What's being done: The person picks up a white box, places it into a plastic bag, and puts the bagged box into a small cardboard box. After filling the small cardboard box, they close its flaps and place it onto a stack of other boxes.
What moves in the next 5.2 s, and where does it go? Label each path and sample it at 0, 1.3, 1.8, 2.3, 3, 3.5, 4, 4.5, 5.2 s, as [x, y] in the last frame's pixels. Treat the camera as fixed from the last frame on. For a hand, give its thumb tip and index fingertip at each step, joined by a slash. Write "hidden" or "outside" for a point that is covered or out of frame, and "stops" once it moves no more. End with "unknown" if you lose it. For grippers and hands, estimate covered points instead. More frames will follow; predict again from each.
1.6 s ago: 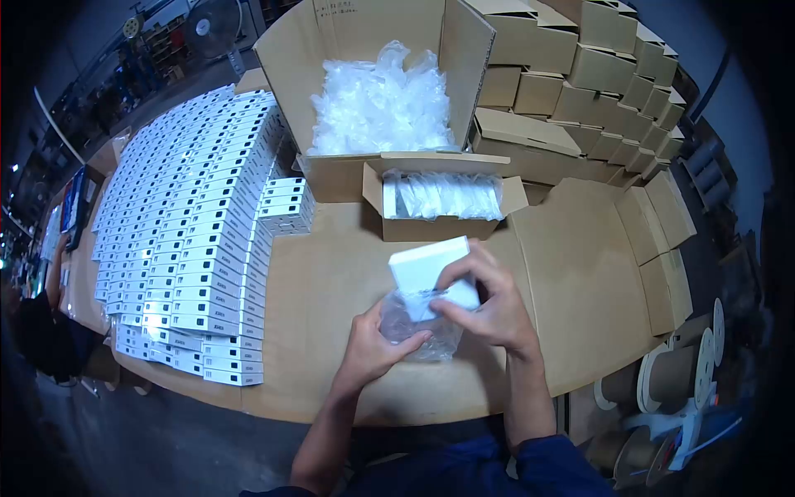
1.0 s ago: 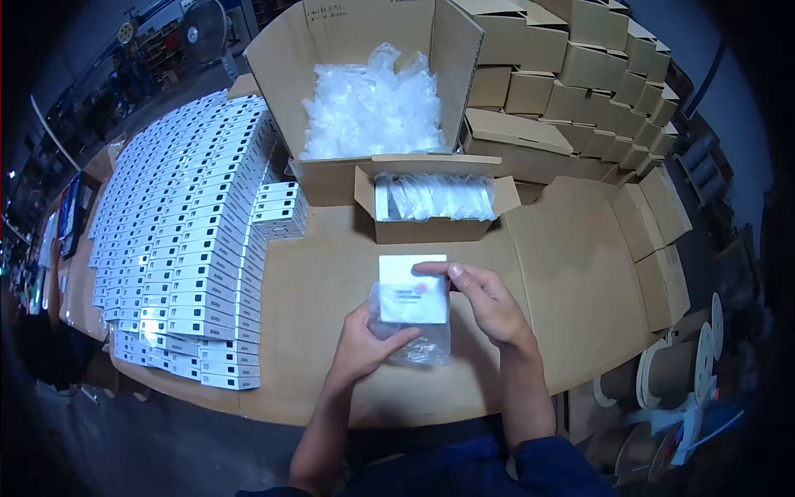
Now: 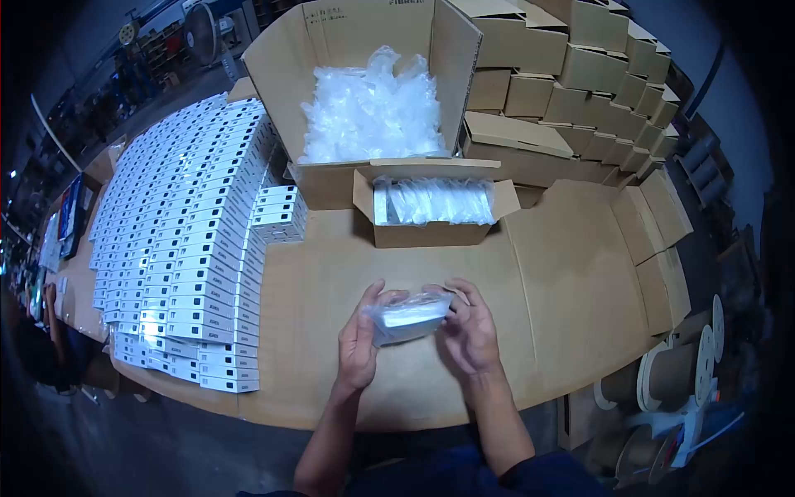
small white box: [410, 319] [407, 327] [415, 328] [397, 293] [394, 188] [392, 190] hidden hidden hidden
clear plastic bag: [409, 316] [404, 324] [410, 328] [393, 293] [391, 185] [392, 186] hidden hidden hidden
small cardboard box: [434, 210] [434, 210] [434, 210] [434, 210] [432, 203] [437, 201] [433, 203] [432, 210] [438, 265]
left hand: [364, 314]/[383, 284] [367, 303]/[383, 311] [400, 340]/[407, 317] [379, 314]/[377, 279] [362, 201]/[355, 197] [376, 210]/[369, 202] [367, 211]/[362, 190] [366, 209]/[365, 209] [369, 217]/[373, 219]
right hand: [450, 311]/[444, 290] [423, 338]/[419, 314] [431, 338]/[429, 309] [427, 311]/[428, 300] [398, 211]/[404, 188] [385, 209]/[390, 192] [374, 238]/[391, 194] [505, 199]/[495, 219] [515, 270]/[503, 278]

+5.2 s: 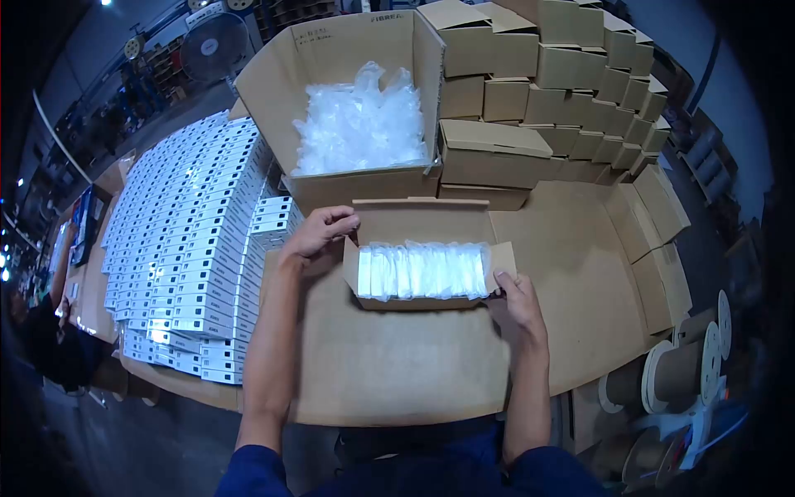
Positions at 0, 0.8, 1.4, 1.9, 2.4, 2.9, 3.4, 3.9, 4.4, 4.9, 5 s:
left hand: [354, 223]/[358, 225] [402, 307]/[362, 221] [414, 295]/[379, 217] [386, 288]/[354, 238] [380, 300]/[375, 285] [394, 315]/[402, 291] [393, 311]/[409, 292] [407, 307]/[405, 298] [412, 306]/[407, 309] [411, 297]/[394, 280] [417, 303]/[402, 281]
right hand: [496, 270]/[485, 278] [442, 300]/[476, 211] [433, 308]/[466, 222] [424, 288]/[498, 230] [468, 299]/[487, 269] [469, 302]/[467, 289] [432, 313]/[439, 292] [431, 300]/[435, 294] [436, 303]/[442, 306] [434, 299]/[450, 290] [434, 300]/[455, 285]

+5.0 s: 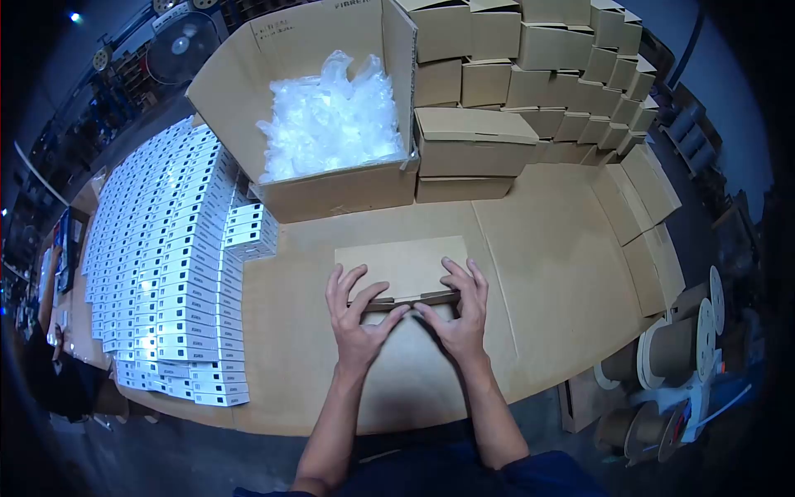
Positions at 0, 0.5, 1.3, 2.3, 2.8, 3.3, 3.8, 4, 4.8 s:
small cardboard box: [401, 273] [403, 268] [685, 265] [684, 251] stops
small cardboard box: [475, 140] [475, 140] [475, 140] [475, 140] [475, 140] [475, 140] [475, 140] [475, 140] [480, 201]
left hand: [403, 310]/[384, 289] [369, 296]/[339, 268] [662, 243]/[678, 212] [662, 225]/[686, 211] [659, 224]/[684, 212] [666, 222]/[684, 193] [538, 127]/[528, 100] [445, 166]/[418, 135] [421, 221]/[404, 190]
right hand: [420, 305]/[441, 288] [438, 300]/[482, 251] [684, 306]/[712, 296] [688, 281]/[703, 271] [686, 283]/[703, 272] [699, 283]/[716, 271] [597, 166]/[594, 146] [565, 136]/[552, 121] [550, 227]/[560, 181]

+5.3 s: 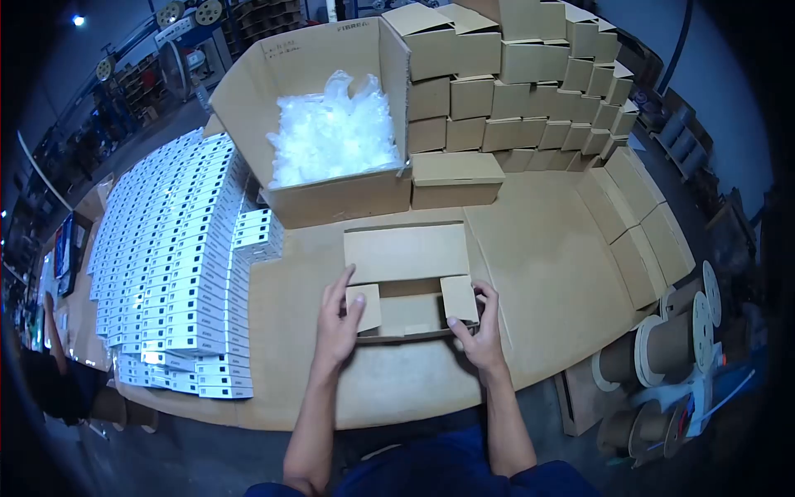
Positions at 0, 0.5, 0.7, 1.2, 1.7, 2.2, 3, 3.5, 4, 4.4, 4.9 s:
small cardboard box: [410, 296] [380, 232] [381, 225] [381, 219] [382, 214] [389, 216] [380, 214] [378, 220] [379, 210] [384, 218] [379, 210]
left hand: [361, 299]/[349, 266] [354, 253]/[318, 210] [353, 240]/[319, 201] [337, 208]/[322, 204] [329, 205]/[322, 202] [353, 215]/[324, 201] [324, 218]/[320, 218] [318, 236]/[312, 231] [329, 221]/[321, 225] [334, 226]/[321, 224] [333, 226]/[324, 224]
right hand: [449, 320]/[472, 284] [415, 250]/[415, 212] [414, 237]/[417, 200] [409, 231]/[427, 191] [450, 202]/[450, 193] [451, 202]/[455, 195] [450, 193]/[441, 178] [432, 196]/[431, 174] [444, 193]/[436, 174] [446, 199]/[446, 181] [423, 177]/[429, 178]

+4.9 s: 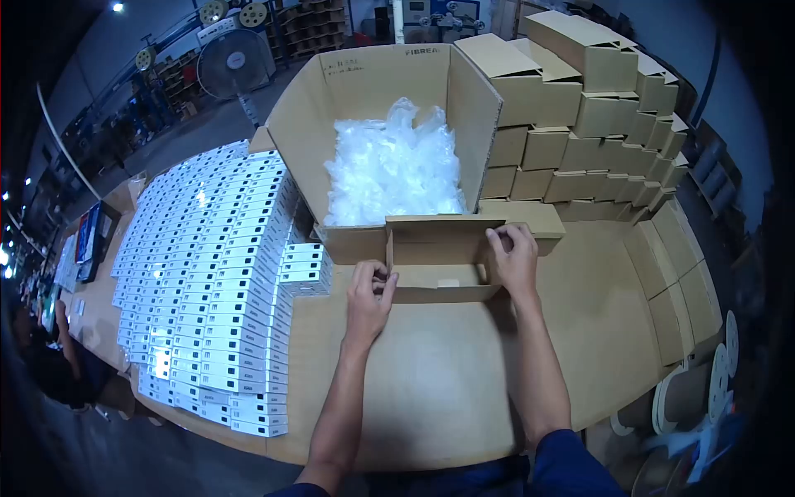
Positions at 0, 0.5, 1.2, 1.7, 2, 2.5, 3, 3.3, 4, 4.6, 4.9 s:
small white box: hidden hidden [294, 283] [317, 302] [392, 203] [445, 112] [425, 92] [485, 234] [472, 368] [477, 371] [477, 383]
clear plastic bag: hidden hidden hidden hidden hidden [394, 122] [393, 109] [421, 242] [439, 387] [456, 395] [442, 394]
left hand: [394, 275]/[385, 272] [395, 287]/[375, 271] [310, 305]/[297, 281] [328, 333]/[324, 315] [332, 221]/[329, 201] [393, 125]/[384, 117] [373, 90]/[365, 94] [318, 213]/[311, 211] [392, 348]/[393, 351] [446, 387]/[442, 384] [430, 362]/[422, 364]
right hand: [492, 233]/[497, 233] [520, 249]/[517, 244] [341, 298]/[321, 256] [339, 313]/[329, 290] [398, 215]/[383, 214] [429, 134]/[426, 115] [397, 109]/[411, 105] [467, 247]/[463, 265] [463, 385]/[461, 385] [467, 389]/[467, 386] [468, 404]/[469, 399]

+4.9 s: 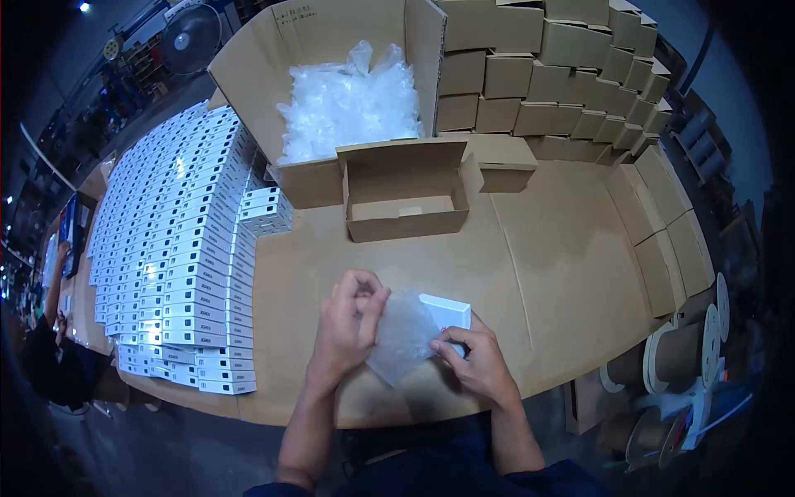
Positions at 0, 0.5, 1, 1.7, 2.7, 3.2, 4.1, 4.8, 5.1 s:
small white box: [443, 323] [455, 305] [457, 276] [420, 307] [406, 314] [408, 311] [402, 320] [393, 317] [440, 186]
clear plastic bag: [402, 335] [405, 319] [416, 337] [407, 337] [404, 313] [401, 310] [397, 317] [387, 319] [436, 183]
left hand: [383, 296]/[376, 300] [419, 336]/[397, 306] [421, 342]/[405, 316] [419, 349]/[408, 313] [363, 315]/[384, 295] [378, 313]/[389, 294] [361, 297]/[381, 293] [388, 329]/[391, 305] [356, 281]/[342, 231]
right hand: [434, 348]/[437, 342] [437, 337]/[440, 317] [474, 290]/[511, 272] [432, 295]/[439, 286] [441, 303]/[436, 291] [414, 318]/[416, 295] [416, 331]/[410, 309] [418, 327]/[411, 311] [460, 215]/[461, 203]

